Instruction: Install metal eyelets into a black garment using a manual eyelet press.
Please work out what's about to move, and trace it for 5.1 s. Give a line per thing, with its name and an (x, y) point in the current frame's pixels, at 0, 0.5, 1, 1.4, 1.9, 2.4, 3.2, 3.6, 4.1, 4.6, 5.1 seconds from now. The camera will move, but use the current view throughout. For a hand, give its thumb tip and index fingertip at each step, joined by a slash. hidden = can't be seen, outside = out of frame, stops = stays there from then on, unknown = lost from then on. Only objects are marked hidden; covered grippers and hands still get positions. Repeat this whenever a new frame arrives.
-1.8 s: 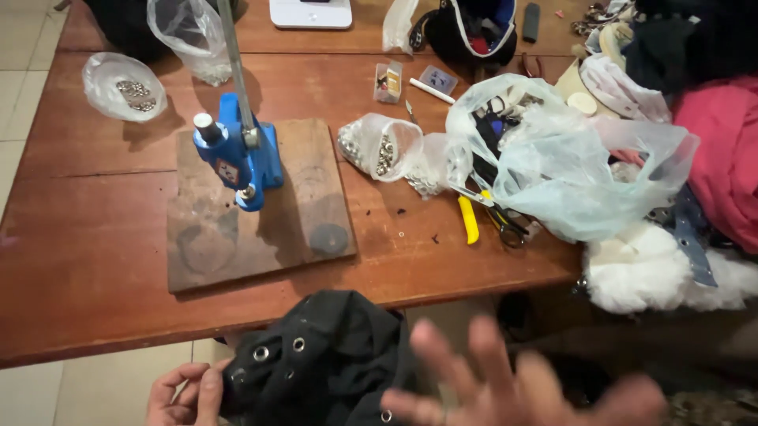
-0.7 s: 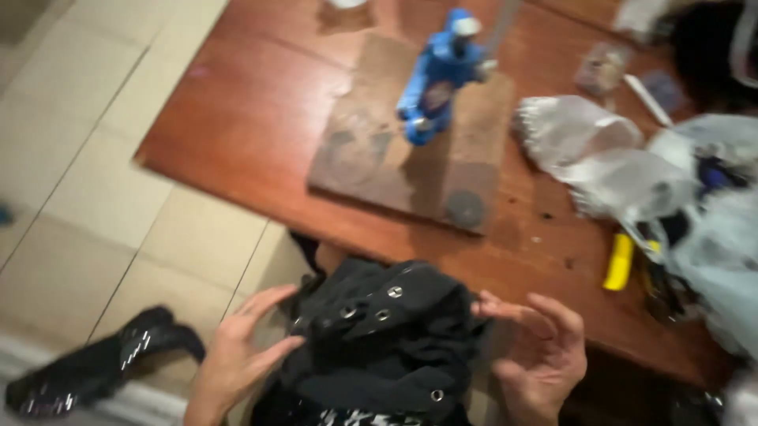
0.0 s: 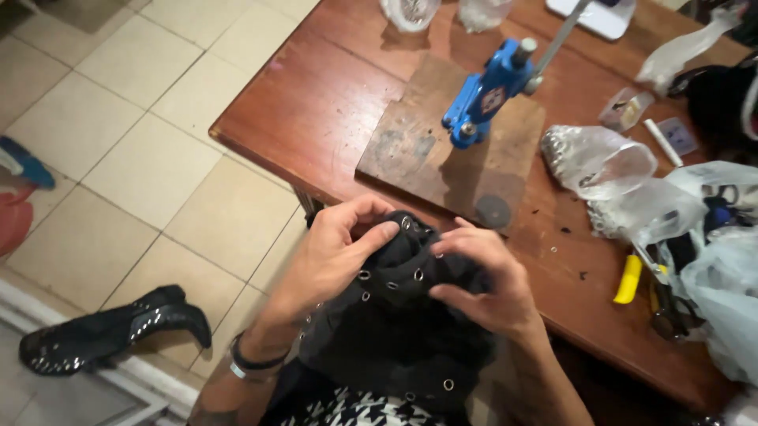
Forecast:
black garment with eyelets: (391, 319) (474, 330) (485, 337) (422, 326) (415, 321) (417, 322) (426, 316) (426, 316) (422, 319) stops
left hand: (393, 228)/(398, 222) (503, 245)/(512, 219) (496, 262)/(534, 237) (426, 263)/(440, 252) (435, 259)/(438, 261) (439, 253)/(446, 261) (414, 260)/(425, 262) (408, 262)/(418, 263) (401, 267)/(413, 268) stops
right hand: (432, 285)/(441, 248) (539, 257)/(618, 223) (552, 290)/(628, 288) (463, 277)/(503, 241) (469, 257)/(496, 239) (458, 260)/(492, 238) (610, 164)/(609, 143) (609, 163)/(625, 143) (525, 158)/(566, 143) (465, 134)/(516, 111) (628, 230)/(568, 220)

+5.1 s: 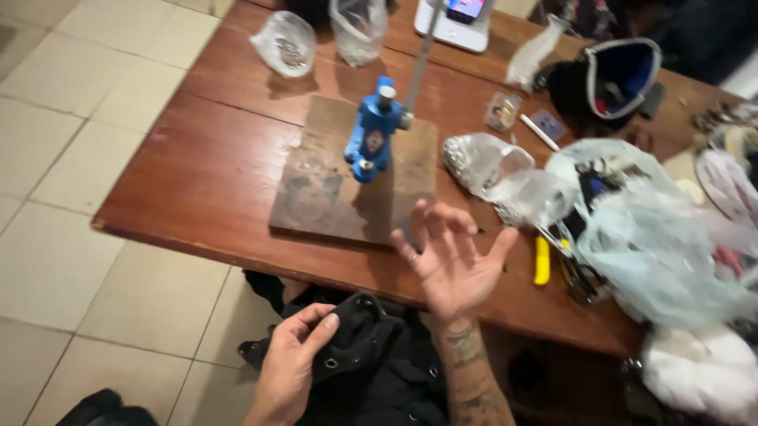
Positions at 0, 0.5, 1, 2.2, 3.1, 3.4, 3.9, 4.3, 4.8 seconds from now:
black garment with eyelets: (373, 359) (381, 366) (383, 368) (369, 294) (364, 282) (359, 281) (363, 277) (360, 272) (355, 275)
left hand: (333, 318)/(345, 315) (343, 321)/(354, 317) (353, 311)/(364, 308) (363, 159)/(357, 166) (367, 146)/(358, 158) (364, 153)/(358, 160) (365, 153)/(368, 138) (378, 174)/(372, 152) (375, 178)/(371, 145)
right hand: (520, 228)/(469, 233) (527, 245)/(482, 224) (478, 280)/(440, 220) (394, 161)/(425, 160) (389, 152)/(423, 154) (389, 152)/(421, 158) (387, 157)/(420, 158) (389, 165)/(422, 161) (394, 170)/(420, 165)

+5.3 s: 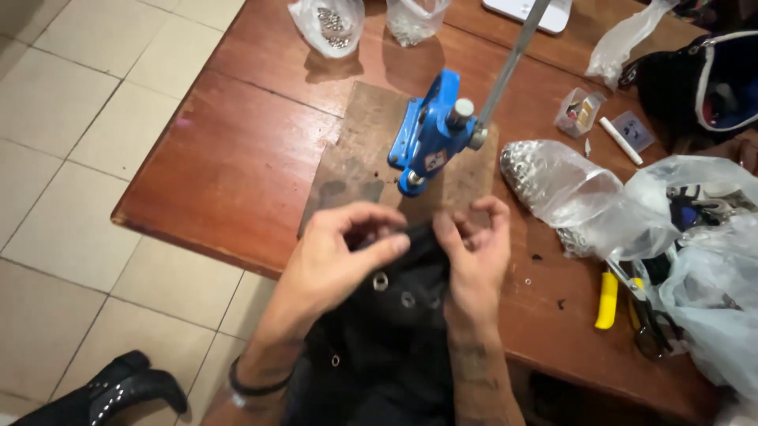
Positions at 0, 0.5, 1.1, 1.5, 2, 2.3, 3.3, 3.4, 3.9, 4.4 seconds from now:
black garment with eyelets: (385, 331) (389, 404) (386, 416) outside (384, 387) (379, 389) (405, 419) (408, 421) (406, 425) outside
left hand: (402, 244)/(401, 223) (384, 341)/(403, 344) (385, 359)/(392, 356) (382, 363)/(373, 354) outside/(383, 419) outside/(398, 425) (409, 405)/(410, 405) (408, 397)/(411, 401) (406, 394)/(418, 389) (392, 422)/(391, 419)
right hand: (441, 216)/(474, 201) (422, 317)/(453, 284) (411, 327)/(445, 300) (401, 376)/(464, 396) outside outside (441, 370)/(454, 314) (436, 358)/(442, 312) (447, 362)/(458, 320) outside

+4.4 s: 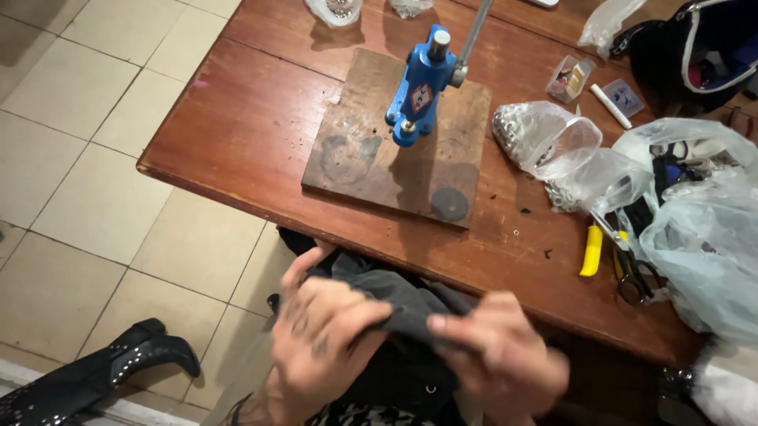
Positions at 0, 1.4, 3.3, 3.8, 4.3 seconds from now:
black garment with eyelets: (397, 325) (407, 311) (374, 315) (399, 314) (394, 311)
black-handled scissors: (629, 273) (629, 273) (568, 335) (622, 239) (570, 319)
left hand: (383, 319)/(380, 308) (363, 349)/(376, 350) (378, 338)/(392, 331) (366, 328)/(386, 322) (373, 332)/(393, 324)
right hand: (452, 340)/(500, 329) (679, 306)/(700, 308) (637, 349)/(647, 356) (653, 290)/(676, 244) (654, 358)/(639, 314)

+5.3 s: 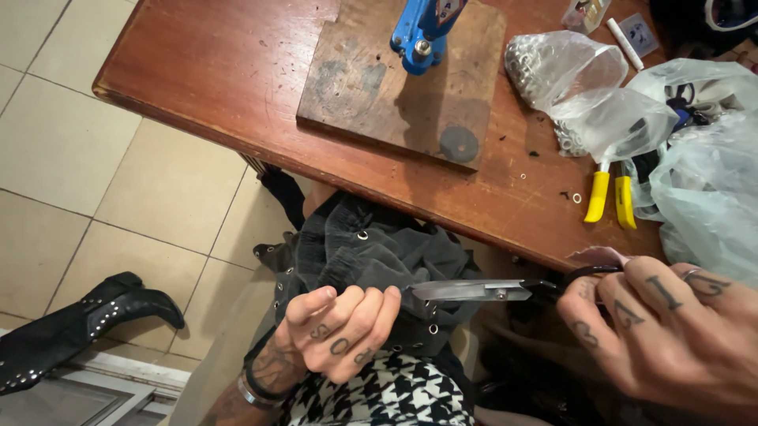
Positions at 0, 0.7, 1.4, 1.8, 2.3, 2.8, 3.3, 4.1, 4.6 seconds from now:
black garment with eyelets: (379, 266) (386, 270) (401, 277) (424, 277) (402, 280) (405, 287) (416, 286) (409, 285) (396, 307)
black-handled scissors: (515, 290) (506, 294) (721, 264) (632, 237) stops
left hand: (377, 299)/(393, 289) (380, 297)/(401, 289) (373, 289)/(392, 280) (367, 289)/(393, 267) (353, 284)/(362, 277) (361, 290)/(372, 282) (376, 263)/(381, 251) (385, 260)/(389, 245) (395, 266)/(391, 251)
right hand: (617, 289)/(608, 286) (603, 279)/(604, 304) (691, 293)/(730, 286) (615, 266)/(660, 277) outside (570, 329)/(576, 266) (420, 313)/(452, 281) (408, 283)/(474, 237) (435, 251)/(467, 230)

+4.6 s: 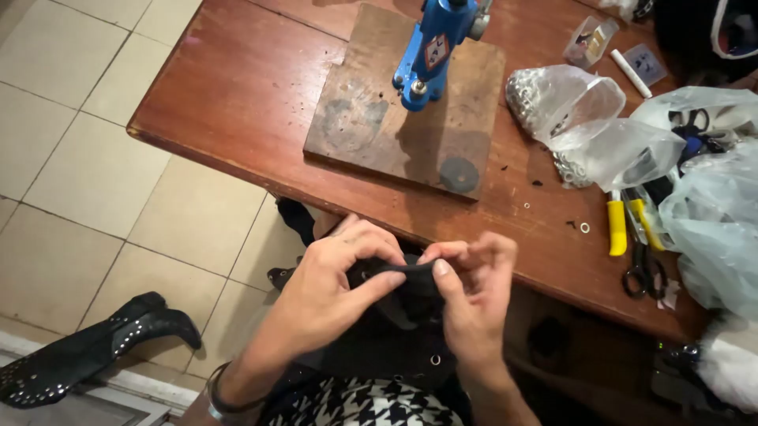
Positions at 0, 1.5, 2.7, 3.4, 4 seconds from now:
black garment with eyelets: (397, 319) (395, 228) (398, 208) (392, 245) (397, 233)
left hand: (396, 278)/(392, 264) (409, 113)/(409, 120) (421, 103)/(424, 78) (396, 171)/(397, 147) (404, 125)/(406, 113)
right hand: (437, 266)/(469, 246) (442, 117)/(480, 107) (441, 95)/(472, 93) (426, 186)/(463, 186) (450, 135)/(479, 132)

